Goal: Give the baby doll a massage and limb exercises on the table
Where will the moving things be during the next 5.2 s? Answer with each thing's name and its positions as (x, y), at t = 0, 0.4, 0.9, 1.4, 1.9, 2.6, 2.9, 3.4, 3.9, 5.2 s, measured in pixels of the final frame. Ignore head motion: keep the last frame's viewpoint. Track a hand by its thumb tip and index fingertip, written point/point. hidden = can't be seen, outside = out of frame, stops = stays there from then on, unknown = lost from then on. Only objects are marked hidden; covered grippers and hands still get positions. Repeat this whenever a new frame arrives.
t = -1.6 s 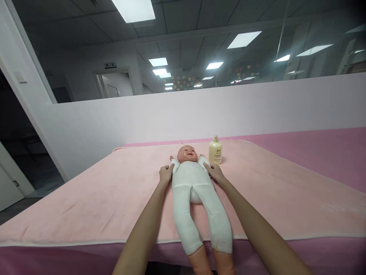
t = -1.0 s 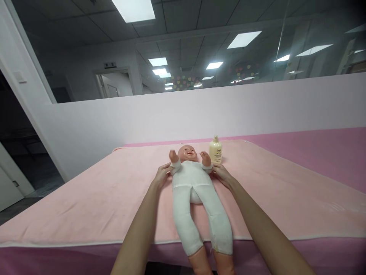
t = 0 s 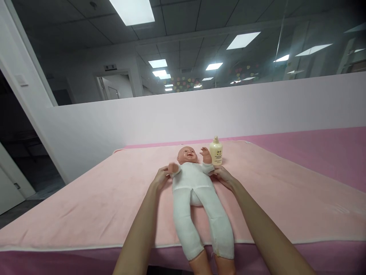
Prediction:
right hand: (209, 173)/(206, 170) (207, 167)/(205, 168) (204, 167)/(205, 171) (207, 173)/(205, 169) (204, 166)/(206, 172) (208, 171)/(206, 167) (206, 168)/(205, 170) (206, 167)/(206, 170) (209, 169)/(207, 169) unknown

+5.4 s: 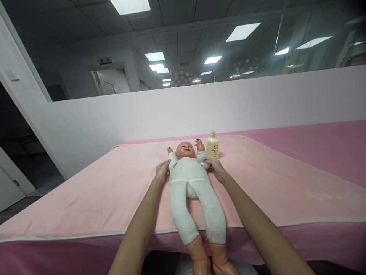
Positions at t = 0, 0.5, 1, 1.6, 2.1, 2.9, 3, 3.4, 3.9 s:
left hand: (172, 160)/(173, 161) (171, 162)/(171, 166) (172, 168)/(172, 161) (173, 160)/(174, 158) (172, 160)/(172, 164) (173, 161)/(174, 158) (173, 160)/(174, 159) (173, 160)/(172, 162) (172, 164)/(172, 158)

